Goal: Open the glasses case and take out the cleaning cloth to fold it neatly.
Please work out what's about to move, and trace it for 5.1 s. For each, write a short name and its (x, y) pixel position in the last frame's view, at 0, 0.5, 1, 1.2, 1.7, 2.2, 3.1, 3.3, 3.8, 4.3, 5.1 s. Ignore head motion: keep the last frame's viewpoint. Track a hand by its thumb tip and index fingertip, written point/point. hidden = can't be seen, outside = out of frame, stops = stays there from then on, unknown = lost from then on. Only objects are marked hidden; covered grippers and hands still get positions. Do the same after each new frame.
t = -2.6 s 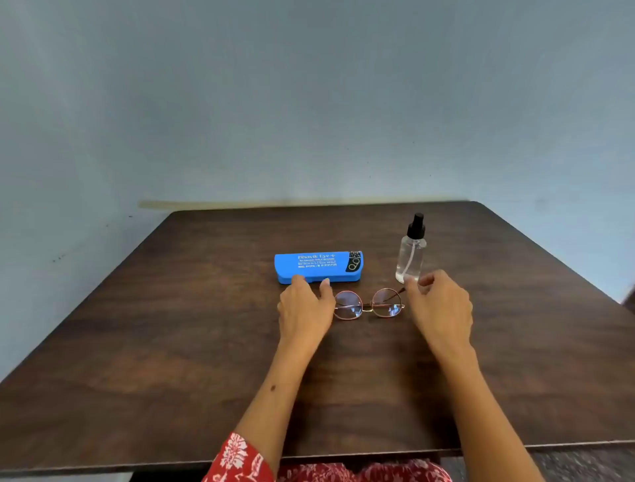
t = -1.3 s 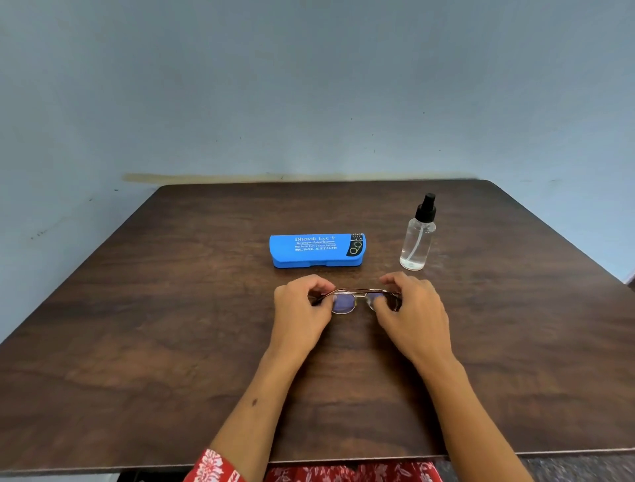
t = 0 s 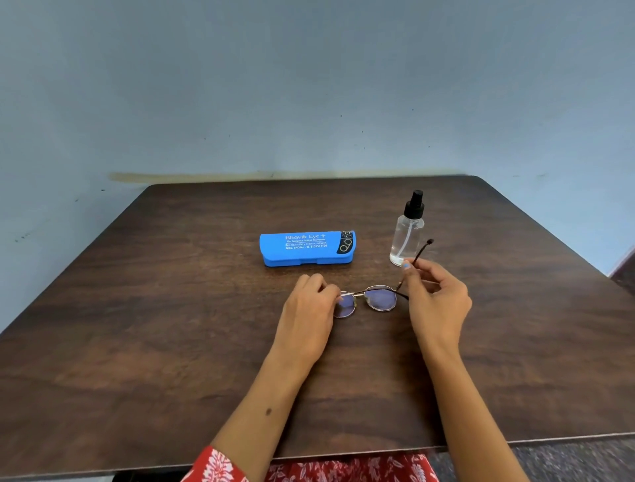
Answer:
wire-frame eyeglasses: (360, 297) (367, 298) (376, 301) stops
blue glasses case: (308, 247) (308, 247) (308, 247) (308, 247) (308, 247) (308, 246) (306, 248) (304, 248) (293, 247) (293, 240) (291, 241)
left hand: (335, 306)/(335, 301) (334, 295)/(334, 295) (338, 289)/(338, 291) (344, 294)/(337, 285) (282, 272)/(251, 232) (284, 262)/(266, 230) (286, 265)/(262, 227) (282, 265)/(261, 228) (270, 266)/(254, 233) (271, 266)/(249, 226) (270, 265)/(248, 225)
right hand: (409, 262)/(407, 257) (417, 262)/(418, 260) (429, 264)/(425, 266) (427, 268)/(427, 262) (314, 251)/(301, 231) (271, 263)/(265, 233) (298, 259)/(307, 223) (293, 260)/(300, 225) (285, 248)/(284, 235) (283, 212)/(282, 212) (300, 246)/(307, 236)

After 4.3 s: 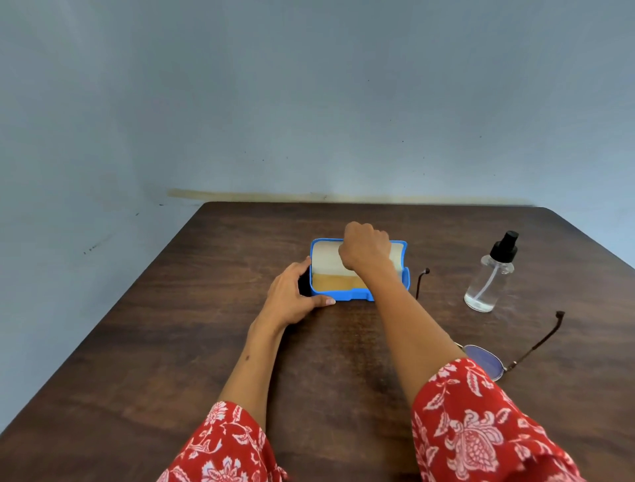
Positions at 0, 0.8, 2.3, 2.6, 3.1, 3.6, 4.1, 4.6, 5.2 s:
yellow cleaning cloth: (347, 282) (341, 281) (371, 329) (386, 403) (397, 465) (396, 445) (360, 441) (372, 447) (374, 440)
left hand: (334, 299)/(309, 254) (333, 298)/(310, 253) (387, 339)/(386, 318) (412, 429)/(420, 415) (411, 440)/(431, 427) (394, 426)/(378, 358) (325, 405)/(379, 407) (360, 438)/(372, 408) (372, 450)/(367, 406)
right hand: (350, 243)/(348, 242) (366, 280)/(371, 268) (364, 297)/(348, 270) (379, 341)/(371, 302) (383, 347)/(389, 311) (415, 423)/(413, 370) (375, 439)/(375, 382) (378, 425)/(388, 402) (385, 445)/(385, 385)

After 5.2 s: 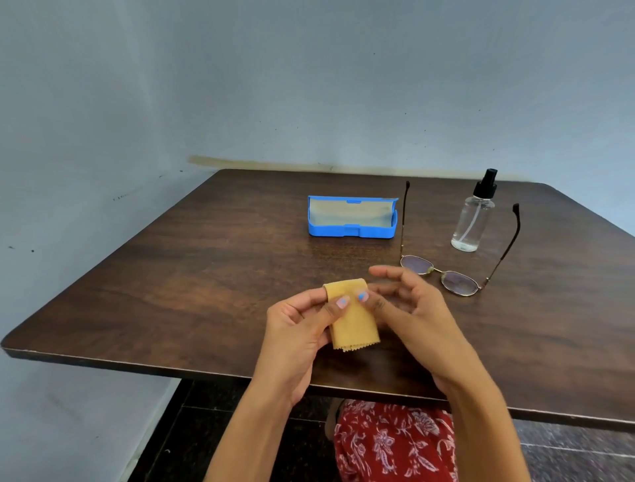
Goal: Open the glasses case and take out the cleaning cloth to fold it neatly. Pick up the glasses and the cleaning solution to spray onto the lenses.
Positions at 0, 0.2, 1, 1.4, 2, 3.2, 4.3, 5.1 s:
wire-frame eyeglasses: (438, 272) (438, 272) (438, 272) (438, 272) (438, 272) (415, 270) (418, 260) (418, 260)
clear spray bottle with black nozzle: (474, 214) (474, 214) (474, 214) (474, 214) (474, 214) (474, 214) (472, 214) (493, 277)
left hand: (347, 306)/(347, 285) (350, 311)/(349, 287) (351, 314)/(339, 297) (357, 302)/(361, 289) (352, 300)/(364, 283) (367, 224)/(364, 224) (570, 216)/(478, 219) (461, 251)/(471, 261)
right hand: (357, 300)/(364, 269) (355, 328)/(348, 302) (384, 302)/(363, 306) (373, 305)/(361, 299) (367, 305)/(355, 291) (458, 271)/(449, 265) (488, 223)/(490, 228) (478, 297)/(482, 274)

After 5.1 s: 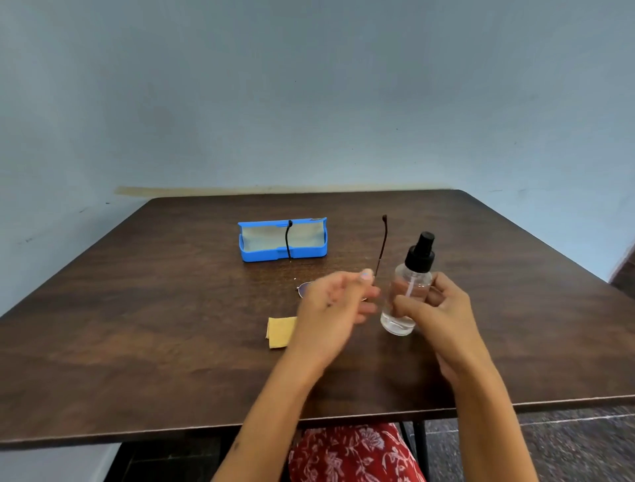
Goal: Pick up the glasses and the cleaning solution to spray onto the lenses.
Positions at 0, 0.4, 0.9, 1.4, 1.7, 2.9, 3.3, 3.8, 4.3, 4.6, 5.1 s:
wire-frame eyeglasses: (316, 285) (316, 285) (329, 281) (305, 224) (298, 223) (283, 213) (287, 215) (287, 216) (280, 212) (281, 212) (286, 216)
clear spray bottle with black nozzle: (410, 287) (385, 279) (359, 269) (329, 236) (314, 241) (315, 244) (303, 246) (307, 243) (328, 237) (333, 238) (376, 224)
left hand: (370, 270)/(381, 279) (301, 276)/(290, 262) (302, 278)/(304, 271) (280, 228)/(281, 220) (273, 227)/(274, 219) (269, 217)/(269, 206) (272, 219)/(271, 206) (270, 218)/(269, 206) (260, 215)/(261, 203) stops
right hand: (392, 310)/(397, 287) (370, 284)/(367, 260) (354, 245)/(330, 241) (320, 236)/(340, 182) (301, 242)/(318, 186) (304, 245)/(324, 189) (304, 255)/(291, 206) (308, 251)/(298, 200) (330, 241)/(323, 191) (334, 242)/(328, 199) (373, 223)/(401, 193)

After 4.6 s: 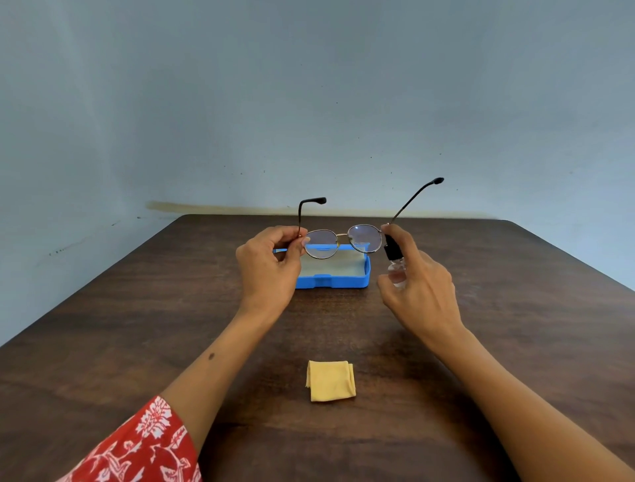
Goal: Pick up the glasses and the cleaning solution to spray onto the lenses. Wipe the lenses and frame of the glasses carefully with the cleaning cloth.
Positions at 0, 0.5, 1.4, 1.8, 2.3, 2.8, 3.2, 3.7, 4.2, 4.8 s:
wire-frame eyeglasses: (342, 238) (346, 241) (348, 247) (346, 249) (350, 252) (338, 254) (347, 253) (341, 250) stops
yellow cleaning cloth: (330, 381) (330, 381) (330, 381) (330, 381) (321, 373) (324, 234) (317, 255) (324, 253) (325, 252) (321, 257)
clear spray bottle with black nozzle: (399, 271) (449, 256) (435, 256) stops
left hand: (304, 238)/(305, 225) (307, 240)/(307, 228) (310, 245)/(308, 230) (308, 245)/(309, 237) (312, 249)/(314, 242) (309, 250)/(316, 243) (305, 251)/(312, 245) (301, 252)/(307, 244) stops
right hand: (383, 273)/(382, 223) (429, 254)/(463, 221) (421, 253)/(461, 223) (406, 261)/(400, 260) (313, 385)/(321, 362) (338, 243)/(328, 234) (326, 277)/(315, 263) (326, 276)/(325, 263) stops

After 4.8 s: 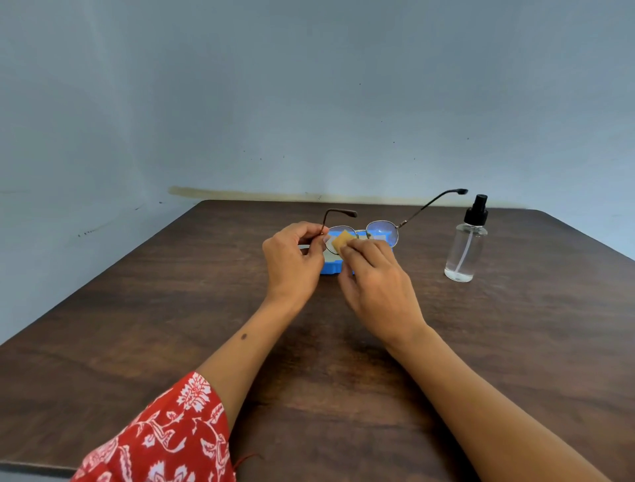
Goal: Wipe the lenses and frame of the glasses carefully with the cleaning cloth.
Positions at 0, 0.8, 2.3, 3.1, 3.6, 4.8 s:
wire-frame eyeglasses: (361, 234) (365, 233) (363, 235) (361, 232) (365, 232) (374, 245)
yellow cleaning cloth: (343, 241) (348, 237) (340, 242) (339, 243) (353, 236) (374, 232)
left hand: (321, 236)/(326, 229) (325, 236)/(330, 228) (322, 235)/(328, 227) (321, 235)/(325, 227) (325, 235)/(329, 227) (334, 241)/(337, 233)
right hand: (346, 262)/(343, 249) (352, 262)/(349, 249) (339, 266)/(339, 253) (351, 266)/(341, 250) (360, 259)/(353, 247) (378, 242)/(373, 226)

